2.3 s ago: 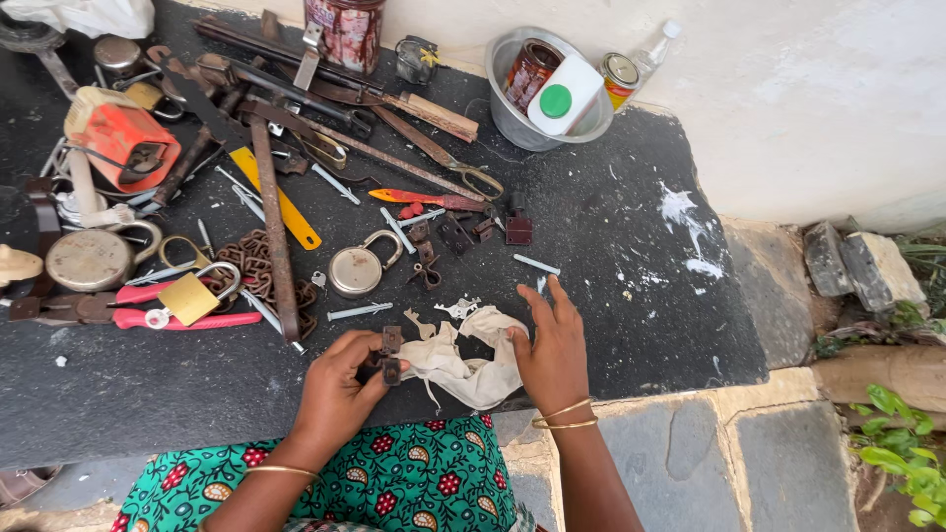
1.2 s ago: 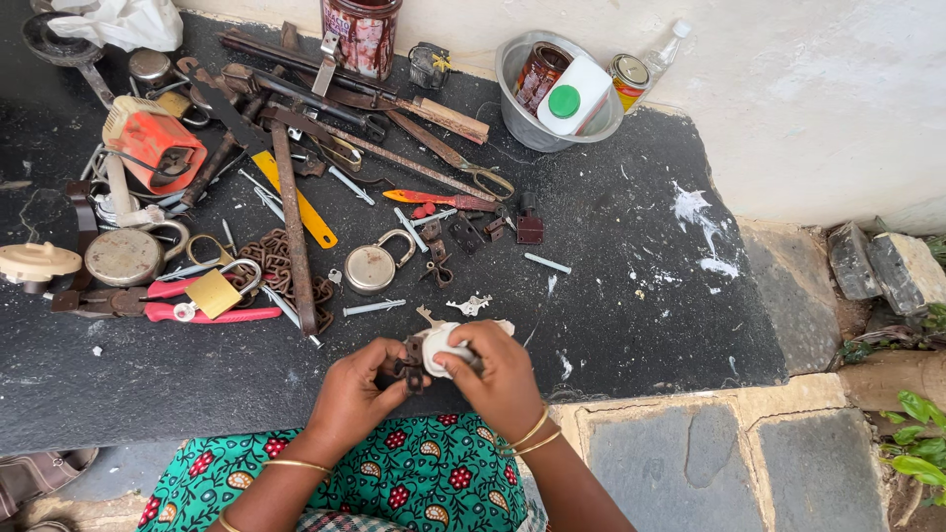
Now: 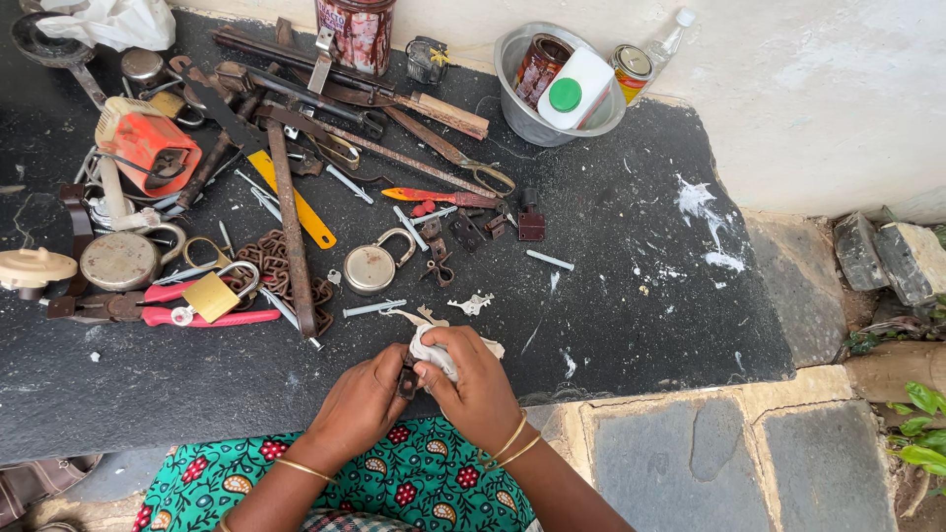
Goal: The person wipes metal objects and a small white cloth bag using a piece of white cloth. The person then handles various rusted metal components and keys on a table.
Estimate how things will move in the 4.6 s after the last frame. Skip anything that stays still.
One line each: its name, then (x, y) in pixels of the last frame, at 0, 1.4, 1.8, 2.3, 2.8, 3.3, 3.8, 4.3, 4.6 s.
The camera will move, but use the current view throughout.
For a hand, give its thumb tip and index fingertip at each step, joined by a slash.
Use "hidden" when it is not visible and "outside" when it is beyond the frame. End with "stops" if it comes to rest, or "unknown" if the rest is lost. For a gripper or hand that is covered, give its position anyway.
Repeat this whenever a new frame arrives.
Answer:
white cloth: (435, 352) (440, 365) (430, 367) (421, 384) (422, 381) (440, 364) (445, 359) (436, 376) (449, 395)
rusty metal latch bracket: (406, 380) (416, 387) (411, 385) (407, 348) (407, 348) (419, 383) (422, 383) (405, 368) (417, 355)
right hand: (421, 368)/(428, 343) (430, 367)/(430, 353) (421, 370)/(422, 352) (404, 393)/(407, 377) (407, 391)/(409, 373) (431, 363)/(432, 352) (434, 355)/(439, 344) (405, 396)/(429, 359) (435, 363)/(438, 351)

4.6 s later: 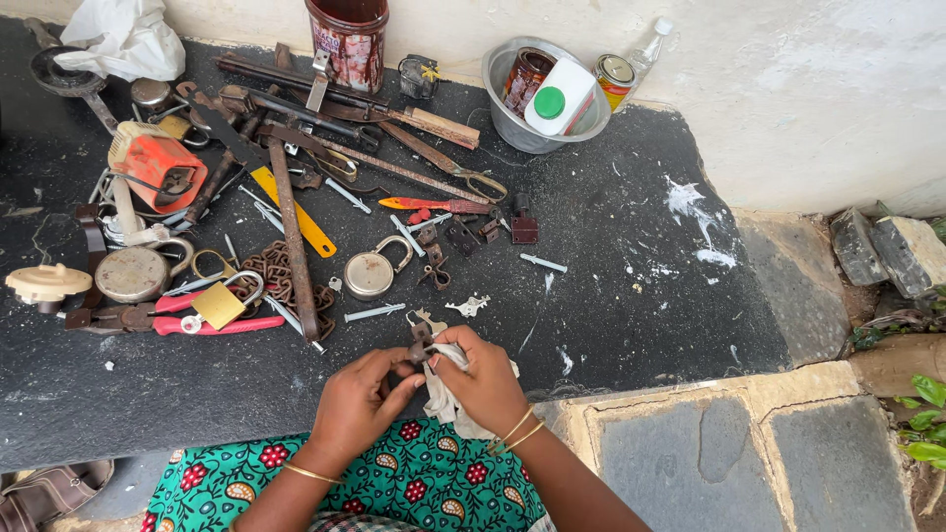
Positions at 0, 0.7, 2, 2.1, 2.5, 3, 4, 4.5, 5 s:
white cloth: (448, 390) (433, 413) (431, 397) (432, 401) (433, 399) (430, 396) (417, 381) (446, 368) (471, 371)
rusty metal latch bracket: (415, 352) (408, 350) (396, 348) (400, 359) (398, 357) (408, 372) (386, 342) (373, 342) (383, 339)
left hand: (419, 383)/(410, 357) (423, 396)/(406, 325) (394, 372)/(372, 297) (398, 378)/(381, 304) (393, 377)/(371, 300) (402, 382)/(408, 362) (393, 363)/(389, 315) (385, 352)/(394, 328) (391, 347)/(399, 324)
right hand: (433, 359)/(436, 348) (426, 356)/(414, 358) (420, 366)/(410, 348) (421, 366)/(407, 354) (427, 362)/(408, 343) (435, 369)/(400, 348) (424, 378)/(389, 357) (433, 370)/(427, 318) (421, 443)/(433, 361)

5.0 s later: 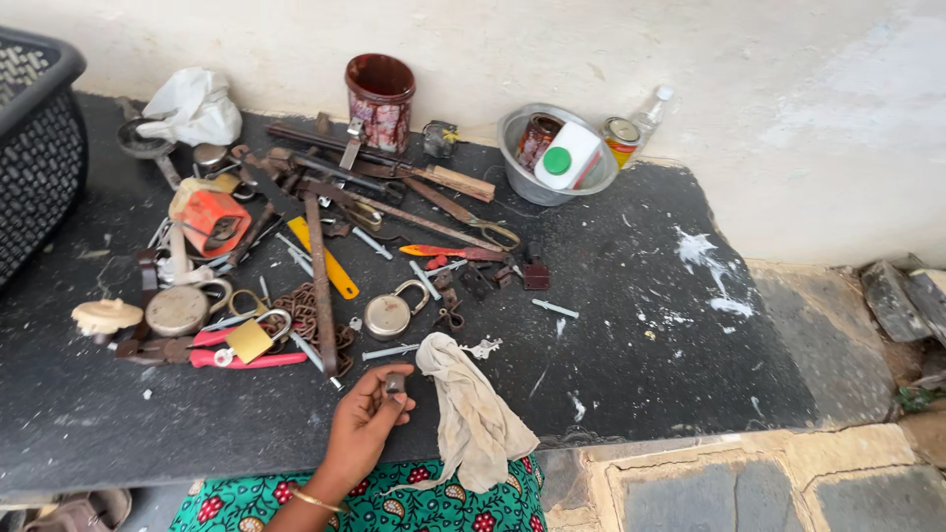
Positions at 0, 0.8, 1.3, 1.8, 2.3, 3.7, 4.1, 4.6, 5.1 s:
white cloth: (470, 414) (482, 423) (454, 420) (454, 420) (454, 420) (483, 406) (477, 373) (485, 387) (524, 388)
rusty metal latch bracket: (393, 386) (548, 369) (638, 353) (653, 297) (651, 293) (642, 293) stops
rusty looped metal clamp: (451, 316) (451, 316) (451, 316) (451, 316) (451, 316) (451, 316) (442, 319) (439, 348) (437, 379)
left hand: (402, 395)/(410, 372) (507, 423)/(503, 353) (502, 428)/(494, 361) (507, 445)/(495, 377) (504, 438)/(493, 373) (472, 425)/(481, 403) (435, 350)/(432, 317) (448, 337)/(450, 315) (410, 365)/(431, 363)
right hand: (422, 484)/(435, 403) (529, 377)/(530, 353) (622, 358)/(638, 349) (643, 301)/(660, 294) (639, 305)/(685, 287) (504, 405)/(482, 373) (520, 415)/(529, 390) (499, 402)/(514, 388) (531, 361)/(531, 353)

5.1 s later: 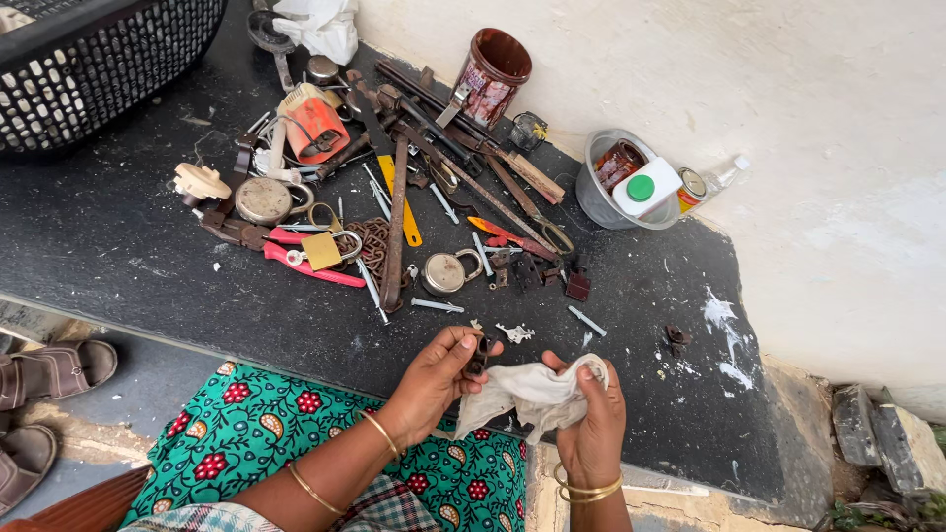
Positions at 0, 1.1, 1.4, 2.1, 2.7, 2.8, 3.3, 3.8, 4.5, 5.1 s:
white cloth: (532, 393) (470, 414) (490, 405) (533, 385) (535, 399) (522, 401) (474, 399) (500, 385) (524, 413) (589, 382)
rusty looped metal clamp: (477, 356) (442, 340) (447, 354) (431, 340) (427, 351) stops
left hand: (469, 336)/(483, 340) (426, 318)/(459, 322) (436, 326)/(468, 330) (444, 353)/(441, 320) (513, 422)/(505, 364) (525, 418)/(513, 352) (479, 361)/(476, 330) (480, 453)/(474, 432) (555, 406)/(558, 391) (538, 409)/(559, 391)
right hand: (583, 371)/(581, 363) (498, 380)/(486, 331) (489, 467)/(475, 396) (578, 390)/(579, 356) (592, 391)/(565, 363) (573, 400)/(553, 376) (591, 394)/(601, 376) (508, 438)/(509, 419) (607, 458)/(613, 434) (784, 491)/(787, 472)

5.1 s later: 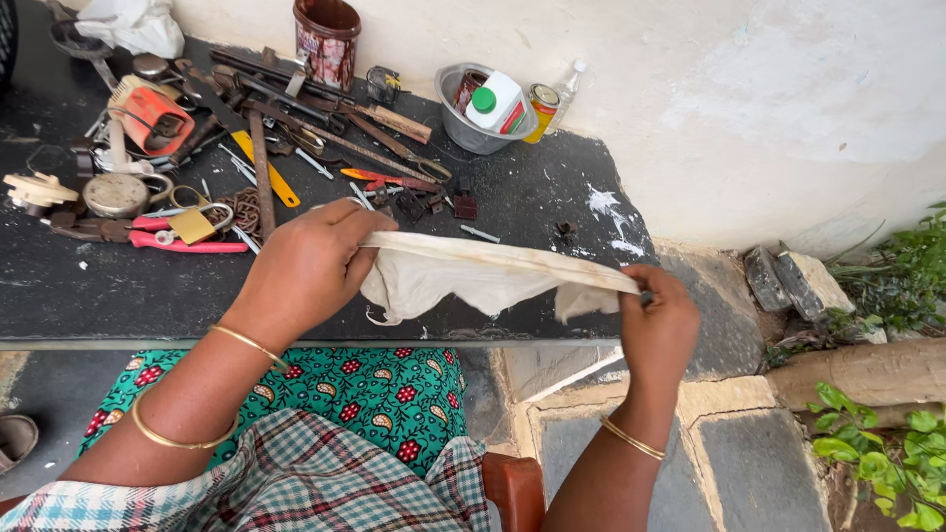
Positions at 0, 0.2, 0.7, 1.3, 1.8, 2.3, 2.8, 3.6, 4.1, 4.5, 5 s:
white cloth: (488, 272) (544, 256) (556, 252) (549, 284) (537, 302) (555, 227) (540, 310) (538, 275) (539, 292) (521, 287) (551, 280)
left hand: (375, 248)/(386, 227) (421, 238)/(437, 208) (454, 224)/(453, 217) (446, 313)/(451, 307) (487, 276)/(471, 262) (476, 249)/(476, 237) (460, 353)/(458, 345) (482, 303)/(484, 273) (458, 300)/(459, 296) (442, 275)/(441, 264) (481, 284)/(476, 254)
right hand: (628, 285)/(627, 269) (712, 286)/(720, 281) (692, 279)/(692, 268) (663, 353)/(661, 337) (634, 308)/(652, 307) (670, 299)/(670, 299) (654, 373)/(656, 373) (632, 309)/(637, 296) (628, 327)/(628, 329) (618, 294)/(630, 285) (513, 294)/(507, 288)

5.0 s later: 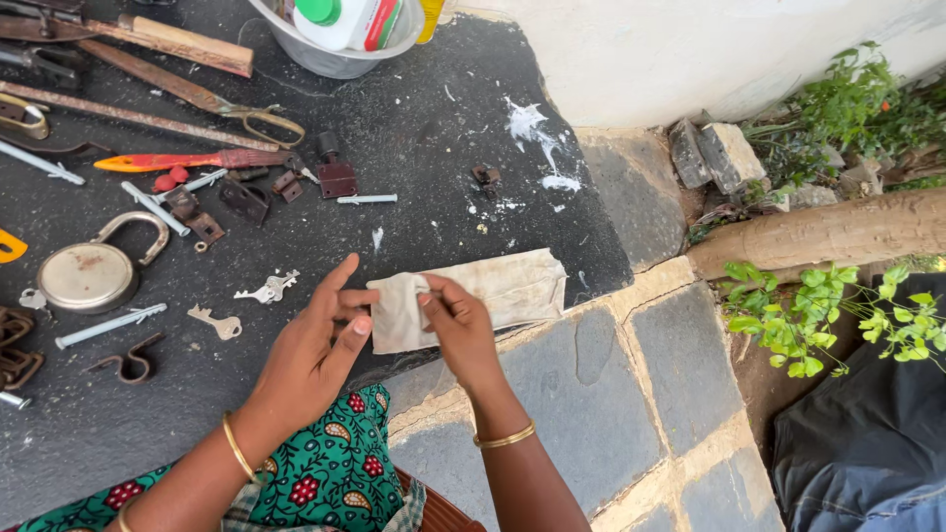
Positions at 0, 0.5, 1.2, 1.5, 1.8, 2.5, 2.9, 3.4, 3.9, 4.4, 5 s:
white cloth: (470, 296) (478, 296) (483, 303) (478, 302) (466, 303) (433, 311) (436, 311) (400, 315) (397, 298) (383, 312) (388, 318)
left hand: (367, 319)/(351, 259) (374, 353)/(370, 299) (358, 343)/(359, 303) (356, 345)/(357, 307) (351, 348)/(355, 310) (354, 345)/(360, 311) (354, 345)/(362, 314) (412, 367)/(421, 310) (446, 380)/(432, 313) (426, 352)/(415, 349) (179, 378)/(125, 353)
right hand: (420, 292)/(410, 279) (539, 280)/(570, 270) (590, 291)/(605, 277) (556, 304)/(564, 305) (542, 278)/(543, 274) (501, 297)/(512, 298) (504, 294)/(535, 283) (475, 285)/(492, 290) (433, 304)/(433, 301) (422, 301)/(431, 276) (412, 308)/(426, 275)

